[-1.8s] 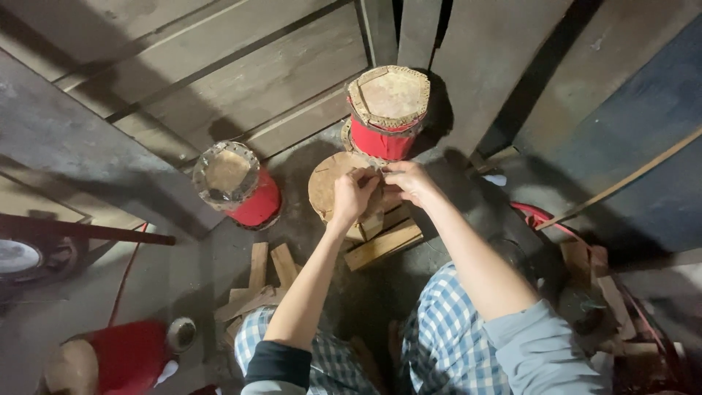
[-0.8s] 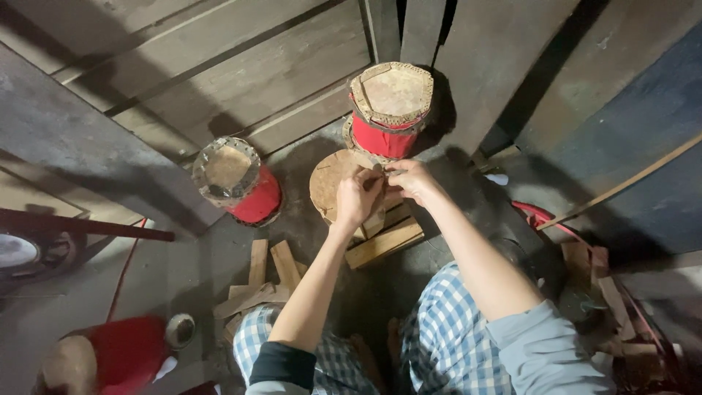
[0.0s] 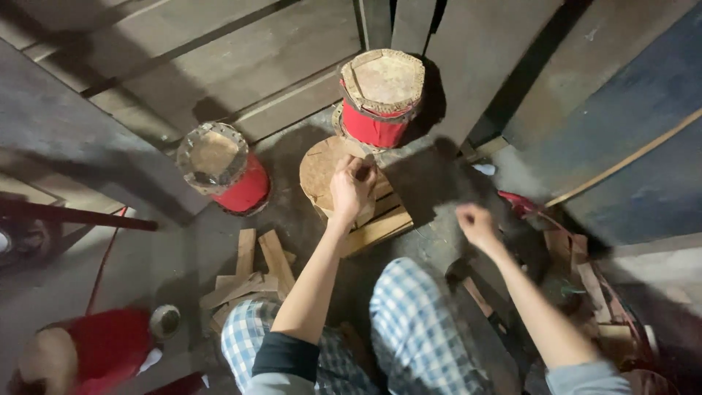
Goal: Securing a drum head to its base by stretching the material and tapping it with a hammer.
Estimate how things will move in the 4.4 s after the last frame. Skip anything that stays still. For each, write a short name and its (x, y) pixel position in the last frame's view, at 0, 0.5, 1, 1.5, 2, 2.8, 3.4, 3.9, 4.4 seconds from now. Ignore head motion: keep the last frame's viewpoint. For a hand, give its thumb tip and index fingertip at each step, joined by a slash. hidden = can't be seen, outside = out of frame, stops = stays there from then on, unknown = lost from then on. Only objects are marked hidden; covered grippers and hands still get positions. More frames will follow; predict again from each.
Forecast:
claw hammer with wooden handle: (478, 298) (473, 287) (472, 283) (433, 189) (393, 173) (397, 174) (392, 176) (404, 173) (402, 178)
right hand: (458, 215)/(457, 212) (478, 299)/(479, 282) (478, 296)/(483, 289) (439, 210)/(440, 210) (409, 189)/(410, 191) (411, 189)/(412, 192) (408, 194)/(409, 193) (416, 188)/(417, 191) (415, 194)/(417, 201)

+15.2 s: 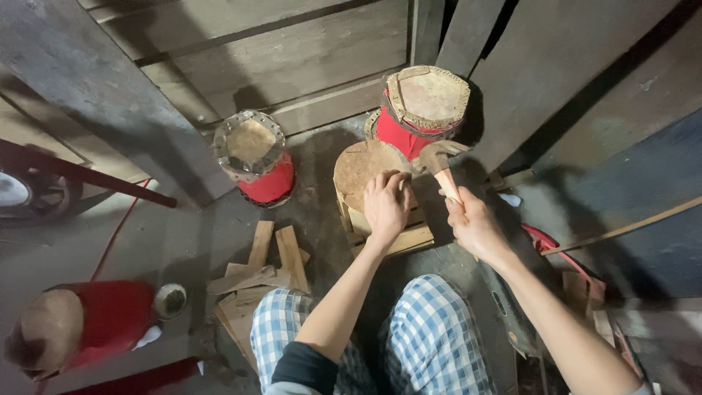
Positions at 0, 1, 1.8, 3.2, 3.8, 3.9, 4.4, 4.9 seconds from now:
claw hammer with wooden handle: (445, 181) (436, 182) (431, 180) (431, 180) (440, 179) (440, 178) (436, 183) (434, 180)

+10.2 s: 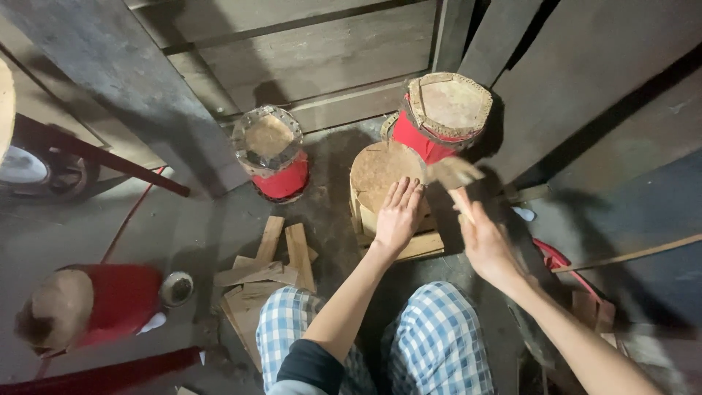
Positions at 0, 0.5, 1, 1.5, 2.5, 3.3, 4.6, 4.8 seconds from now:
claw hammer with wooden handle: (461, 197) (458, 203) (463, 207) (461, 209) (455, 201) (479, 206) (454, 195) (465, 191)
right hand: (465, 222)/(462, 218) (461, 224)/(455, 219) (468, 229)/(461, 225) (465, 227)/(457, 222) (463, 223)/(459, 224) (481, 229)/(477, 230) (458, 218)/(458, 191) (467, 216)/(469, 185)

